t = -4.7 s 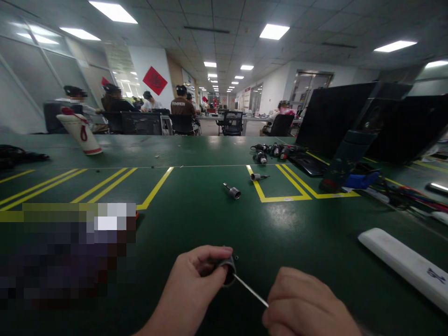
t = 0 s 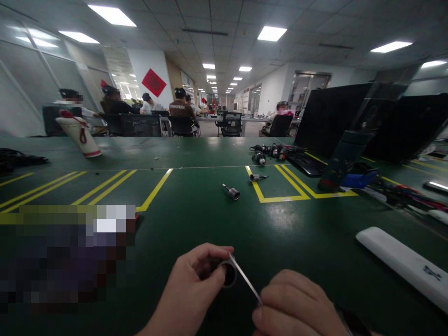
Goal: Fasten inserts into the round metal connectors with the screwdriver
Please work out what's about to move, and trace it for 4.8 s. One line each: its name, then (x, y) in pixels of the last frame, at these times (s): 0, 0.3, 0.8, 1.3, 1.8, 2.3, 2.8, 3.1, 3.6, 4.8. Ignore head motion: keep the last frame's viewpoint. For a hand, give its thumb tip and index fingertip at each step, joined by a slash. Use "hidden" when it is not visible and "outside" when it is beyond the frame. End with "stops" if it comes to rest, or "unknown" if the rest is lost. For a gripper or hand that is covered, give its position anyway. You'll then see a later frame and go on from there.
purple-handled screwdriver: (262, 304) (243, 279) (275, 224) (289, 194) (294, 190) (296, 188) (298, 187) (298, 190) (285, 194) (291, 191)
round metal connector: (227, 273) (235, 283) (266, 214) (279, 190) (282, 191) (284, 191) (285, 191) (285, 192) (278, 188) (283, 189)
round metal connector: (232, 192) (232, 192) (232, 192) (234, 191) (269, 197) (283, 199) (284, 198) (283, 199) (280, 197) (284, 201)
left hand: (231, 269)/(237, 260) (242, 293)/(242, 256) (231, 242)/(226, 222) (239, 194)/(236, 184) (274, 198)/(273, 194) (268, 194)/(267, 187) (273, 223)/(275, 215) (231, 281)/(230, 285) (255, 199)/(253, 196) (280, 204)/(284, 199)
right hand: (257, 320)/(251, 316) (239, 309)/(233, 298) (268, 227)/(264, 217) (289, 199)/(284, 193) (286, 188)/(286, 183) (287, 188)/(287, 182) (288, 188)/(288, 182) (286, 188)/(287, 182) (277, 195)/(278, 195) (283, 190)/(282, 185)

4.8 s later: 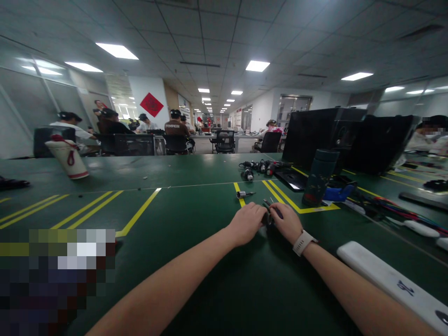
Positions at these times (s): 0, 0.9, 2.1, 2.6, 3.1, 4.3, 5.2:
purple-handled screwdriver: (276, 208) (243, 264) (240, 268) (240, 271) (240, 279) (239, 280) (239, 277)
round metal connector: (267, 206) (234, 198) stops
round metal connector: (267, 219) (203, 257) (204, 262) stops
left hand: (263, 223)/(268, 217) (219, 257)/(211, 261) (219, 260)/(210, 267) (219, 260)/(210, 267) (218, 258)/(209, 268) (217, 257)/(208, 269) (219, 260)/(209, 268)
right hand: (267, 207)/(267, 203) (234, 260)/(235, 272) (233, 261)/(234, 278) (231, 263)/(232, 280) (229, 270)/(230, 292) (229, 271)/(230, 295) (231, 269)/(230, 290)

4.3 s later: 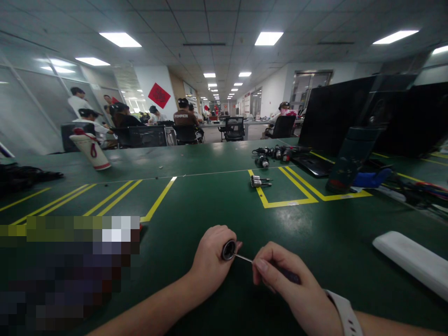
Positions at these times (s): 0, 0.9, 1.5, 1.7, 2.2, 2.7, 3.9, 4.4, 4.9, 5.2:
purple-handled screwdriver: (267, 268) (267, 264) (263, 254) (255, 233) (255, 232) (252, 236) (251, 240) (254, 235) stops
round metal connector: (229, 249) (227, 249) (223, 243) (223, 244) (220, 241) (220, 241) (224, 243) stops
left hand: (239, 243)/(231, 254) (242, 246)/(232, 253) (241, 246)/(232, 250) (242, 246)/(237, 246) (238, 241)/(229, 247) (238, 240)/(229, 247) (238, 240)/(234, 244) stops
right hand: (256, 259)/(258, 281) (259, 256)/(258, 276) (248, 240)/(258, 262) (226, 226)/(247, 244) (243, 214)/(248, 239) (240, 219)/(247, 245) (236, 226)/(248, 248) (239, 218)/(249, 242) stops

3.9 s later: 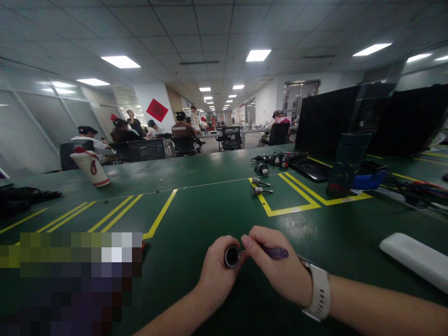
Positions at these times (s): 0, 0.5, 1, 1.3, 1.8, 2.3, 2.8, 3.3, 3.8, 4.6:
purple-handled screwdriver: (260, 251) (262, 246) (263, 247) (265, 248) (264, 252) (264, 247) (256, 246) (247, 252) (300, 187) (261, 192)
round metal connector: (232, 256) (233, 258) (232, 258) (232, 258) (226, 253) (221, 249) (222, 249) (232, 254) (293, 190) (297, 197)
left hand: (246, 251)/(241, 256) (245, 254)/(240, 261) (244, 253)/(240, 260) (245, 253)/(241, 260) (243, 251)/(237, 256) (243, 245)/(234, 249) (246, 248)/(236, 247) (240, 262)/(243, 229) (239, 258)/(247, 238) (241, 256)/(250, 243)
right hand: (244, 237)/(257, 259) (246, 229)/(258, 253) (246, 228)/(258, 254) (247, 230)/(258, 256) (247, 235)/(259, 260) (251, 229)/(259, 255) (242, 244)/(244, 256) (241, 258)/(238, 256) (289, 185)/(291, 183) (256, 192)/(256, 187)

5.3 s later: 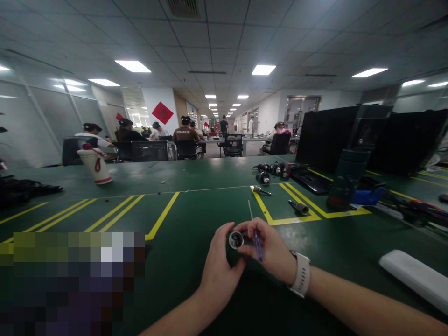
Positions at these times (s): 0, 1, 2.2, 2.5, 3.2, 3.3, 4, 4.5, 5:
purple-handled screwdriver: (255, 233) (262, 261) (262, 251) (262, 253) (261, 256) (261, 255) (262, 256) (264, 249) (265, 253)
round metal connector: (237, 240) (235, 257) (234, 258) (234, 258) (234, 259) (234, 259) (234, 260) (234, 258) (236, 263)
left hand: (239, 255)/(235, 227) (244, 257)/(237, 266) (244, 258)/(237, 265) (243, 259)/(236, 267) (243, 259)/(237, 265) (244, 259)/(237, 266) (244, 259)/(238, 266) (244, 258)/(238, 265) (245, 262)/(241, 270)
right hand: (237, 246)/(251, 238) (255, 266)/(253, 270) (257, 254)/(255, 255) (256, 256)/(254, 258) (255, 260)/(253, 261) (256, 258)/(254, 260) (257, 260)/(255, 261) (260, 252)/(259, 255) (259, 258)/(258, 260)

